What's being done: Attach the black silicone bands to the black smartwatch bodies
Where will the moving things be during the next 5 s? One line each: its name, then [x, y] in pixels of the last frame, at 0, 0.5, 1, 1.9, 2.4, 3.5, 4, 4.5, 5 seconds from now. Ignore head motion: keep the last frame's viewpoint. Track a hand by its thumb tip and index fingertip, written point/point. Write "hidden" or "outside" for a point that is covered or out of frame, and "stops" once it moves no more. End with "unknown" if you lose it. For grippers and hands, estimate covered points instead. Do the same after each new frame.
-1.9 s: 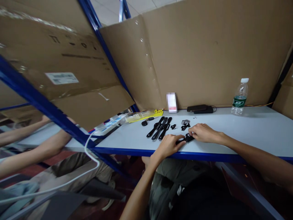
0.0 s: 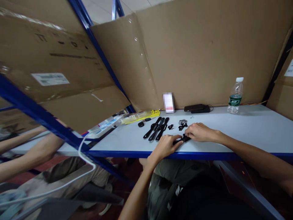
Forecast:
gray square watch plate: hidden hidden hidden hidden [190, 126] [180, 129] stops
right hand: [190, 134]/[188, 139] [184, 136]/[183, 136] [187, 129]/[184, 131] [189, 125]/[186, 123] [191, 122]/[191, 124] [190, 122]/[184, 117] [186, 127]/[185, 127] [194, 117]/[191, 117] [193, 128]/[191, 124]

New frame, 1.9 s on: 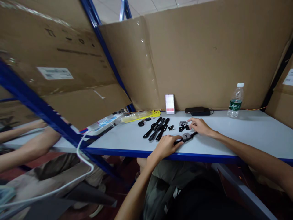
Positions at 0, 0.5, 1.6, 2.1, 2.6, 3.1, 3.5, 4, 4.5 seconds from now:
gray square watch plate: hidden [191, 127] [181, 131] stops
right hand: [189, 126]/[187, 125] [192, 124]/[191, 126] [191, 124]/[185, 119] [186, 128]/[185, 128] [195, 119]/[191, 119] [193, 130]/[191, 126] [194, 123]/[191, 123] [192, 126]/[187, 125] [193, 130]/[190, 128]

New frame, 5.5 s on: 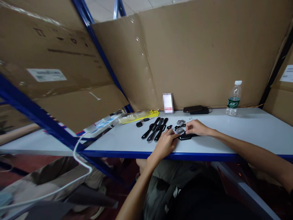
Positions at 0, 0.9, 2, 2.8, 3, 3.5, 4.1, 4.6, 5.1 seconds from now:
gray square watch plate: [179, 131] [179, 131] [179, 131] [179, 131] [179, 131] [179, 131] [187, 130] stops
right hand: [186, 132]/[187, 132] [193, 120]/[189, 121] [195, 126]/[194, 128] [191, 127]/[189, 127] [194, 126]/[190, 126] [190, 125]/[183, 124] [189, 131]/[188, 129] stops

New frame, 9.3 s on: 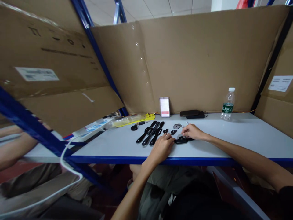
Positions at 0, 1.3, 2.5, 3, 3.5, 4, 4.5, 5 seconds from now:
right hand: [183, 135]/[181, 136] [189, 125]/[186, 122] [180, 137]/[181, 137] [180, 138]/[178, 138] [180, 138]/[182, 138] [179, 135]/[179, 136] [183, 135]/[184, 138] [182, 135]/[183, 137]

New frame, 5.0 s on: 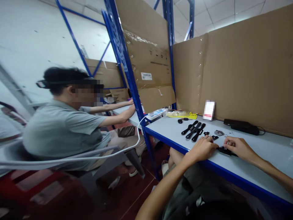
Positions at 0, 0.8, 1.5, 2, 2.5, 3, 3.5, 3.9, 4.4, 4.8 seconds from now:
right hand: [224, 145]/[224, 147] [224, 144]/[224, 148] [224, 145]/[231, 151] [222, 145]/[229, 153] [222, 145]/[225, 152] [223, 145]/[228, 152] [221, 150]/[222, 150] [227, 148]/[222, 149] [225, 148]/[223, 149] [230, 159]/[229, 156]

